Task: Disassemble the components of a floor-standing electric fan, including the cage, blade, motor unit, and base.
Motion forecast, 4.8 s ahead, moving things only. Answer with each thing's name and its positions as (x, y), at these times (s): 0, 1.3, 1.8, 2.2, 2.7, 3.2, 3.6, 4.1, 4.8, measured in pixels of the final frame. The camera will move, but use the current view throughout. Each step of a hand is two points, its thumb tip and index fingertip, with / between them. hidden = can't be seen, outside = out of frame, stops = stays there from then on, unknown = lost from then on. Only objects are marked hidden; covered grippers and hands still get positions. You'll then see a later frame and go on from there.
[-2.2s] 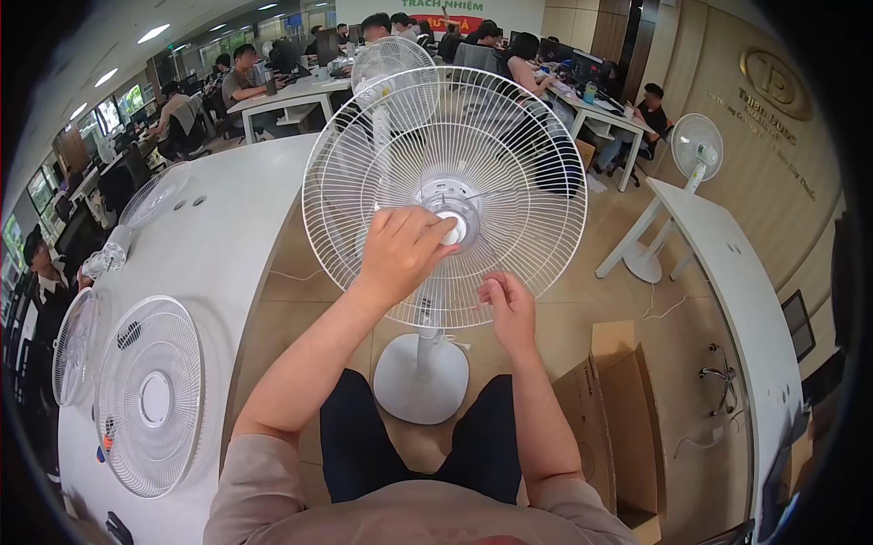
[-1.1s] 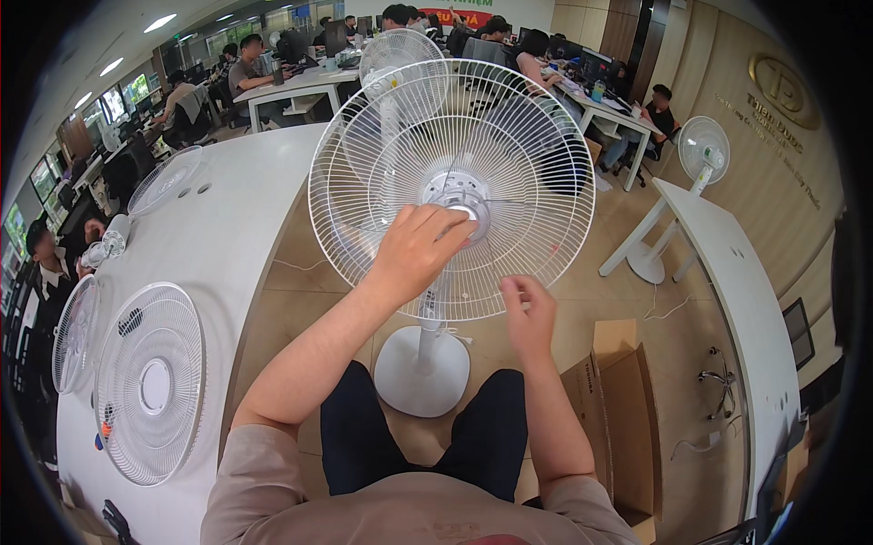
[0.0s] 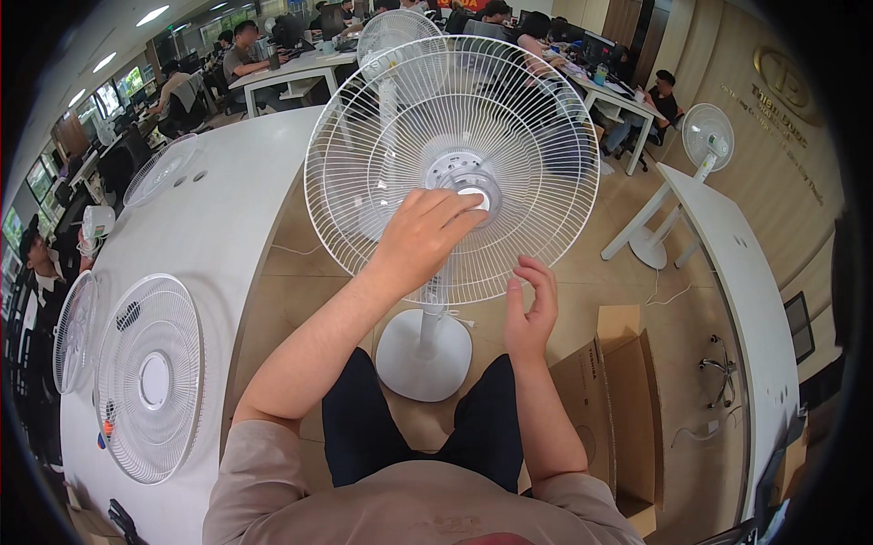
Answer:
left hand: (463, 229)/(480, 213) (405, 172)/(413, 124) (448, 389)/(429, 396) (445, 402)/(438, 403) (442, 410)/(435, 410) (439, 407)/(433, 407) (439, 405)/(433, 405) (439, 406)/(434, 406) (370, 204)/(409, 176)
right hand: (514, 281)/(516, 272) (468, 224)/(473, 202) (468, 225)/(475, 204) (466, 224)/(476, 203) (464, 231)/(476, 208) (466, 224)/(476, 204) (462, 227)/(480, 208) stops

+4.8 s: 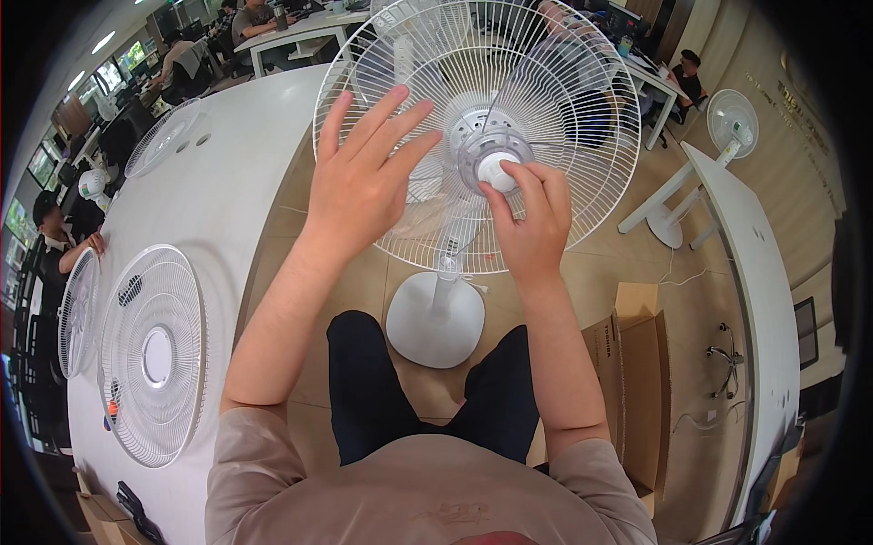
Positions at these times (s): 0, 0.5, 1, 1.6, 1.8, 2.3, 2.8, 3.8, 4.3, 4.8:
white round blade cap: (499, 172) (504, 173) (499, 174) (500, 174) (497, 175) (506, 182) (417, 336) (130, 476) (138, 474) (144, 470)
left hand: (389, 160)/(435, 130) (408, 199)/(425, 165) (458, 343)/(454, 341) (445, 347)/(442, 350) (446, 349)/(443, 352) (446, 351)/(445, 352) (413, 352)/(410, 315) (130, 470)/(121, 476) (139, 467)/(129, 471) (146, 469)/(135, 468)
right hand: (486, 188)/(508, 166) (490, 188)/(513, 168) (484, 188)/(507, 168) (484, 191)/(507, 172) (484, 190)/(506, 169) (489, 196)/(516, 178) (414, 354)/(423, 327) (431, 348)/(428, 334) (477, 208)/(497, 157) (472, 187)/(498, 134)

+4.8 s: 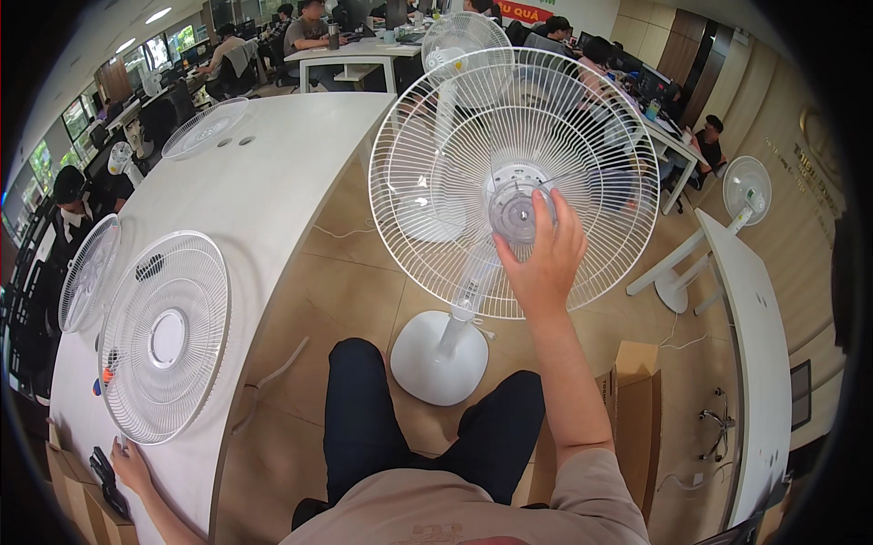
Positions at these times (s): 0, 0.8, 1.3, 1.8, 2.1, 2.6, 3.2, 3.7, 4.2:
clear plastic fan blade: (522, 214) (505, 317) (338, 387) (139, 297) (142, 315) (168, 316) (163, 328) stops
left hand: (126, 442)/(113, 438) (123, 417)/(94, 413) (247, 472)/(250, 462) (120, 404)/(113, 391) (128, 391)/(123, 379) (159, 389)/(153, 376) (286, 347)/(288, 322) (385, 239)/(381, 216) (403, 238)/(400, 210)
right hand: (502, 237)/(533, 193) (487, 334)/(542, 286) (375, 399)/(350, 353) (427, 366)/(432, 317) (461, 348)/(458, 323) (493, 351)/(487, 338) (552, 291)/(557, 277) (510, 217)/(536, 188) (513, 213)/(535, 185)

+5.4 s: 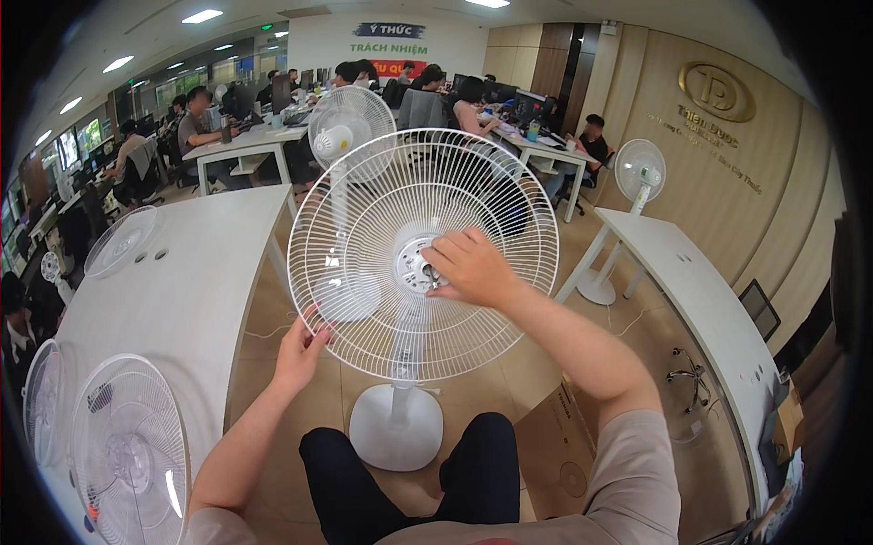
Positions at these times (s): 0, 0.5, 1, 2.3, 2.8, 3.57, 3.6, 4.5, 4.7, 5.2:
right hand: (438, 294)/(430, 257) (438, 272)/(429, 254) (439, 292)/(423, 260) (437, 286)/(419, 259) (446, 278)/(425, 255) (448, 281)/(424, 262) (449, 279)/(423, 260) (463, 263)/(436, 249) (454, 265)/(435, 245) (435, 283)/(432, 250)

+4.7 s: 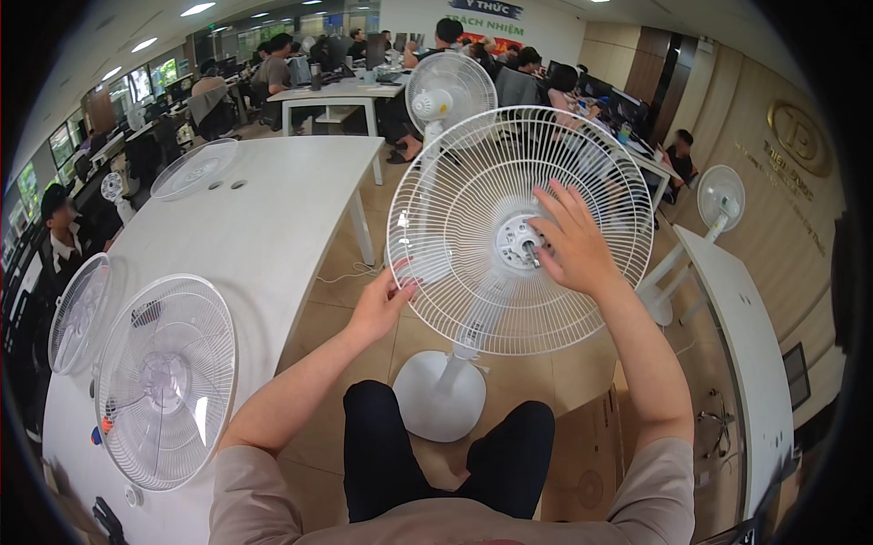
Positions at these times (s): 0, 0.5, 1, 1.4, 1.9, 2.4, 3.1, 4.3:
right hand: (550, 248)/(537, 224) (526, 262)/(533, 229) (527, 259)/(525, 226) (534, 264)/(535, 239) (521, 271)/(526, 238) (520, 271)/(522, 242) (547, 260)/(556, 242) (551, 273)/(551, 263)

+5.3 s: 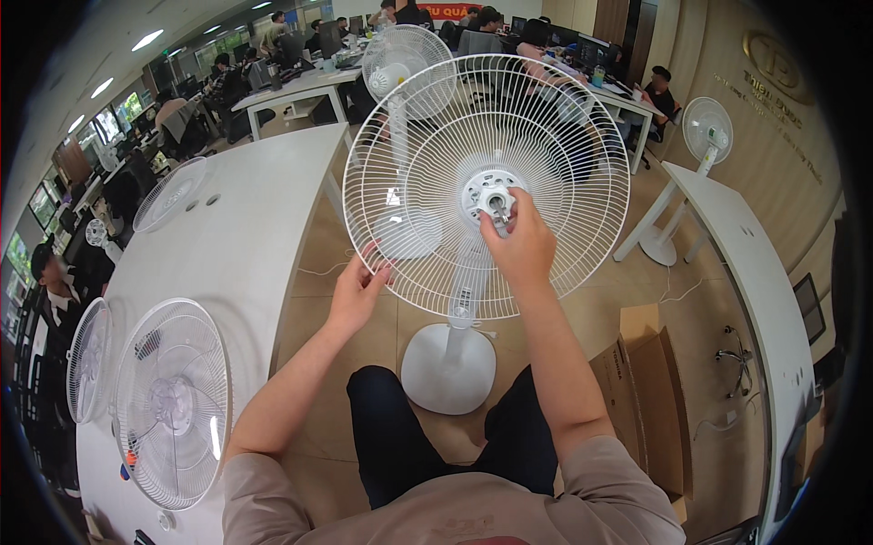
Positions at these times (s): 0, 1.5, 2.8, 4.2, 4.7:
white wire rear fan grille: (491, 195) (483, 193) (245, 342) (167, 408) (154, 421)
white grille lock nut: (496, 203) (594, 251) (482, 265) (192, 396) hidden
left hand: (386, 271)/(378, 240) (375, 250)/(375, 230) (172, 486)/(130, 464) (140, 485)/(134, 481) (161, 490)/(129, 486)
right hand: (488, 218)/(512, 192) (580, 252)/(607, 242) (509, 282)/(470, 244) (208, 408)/(188, 384) outside

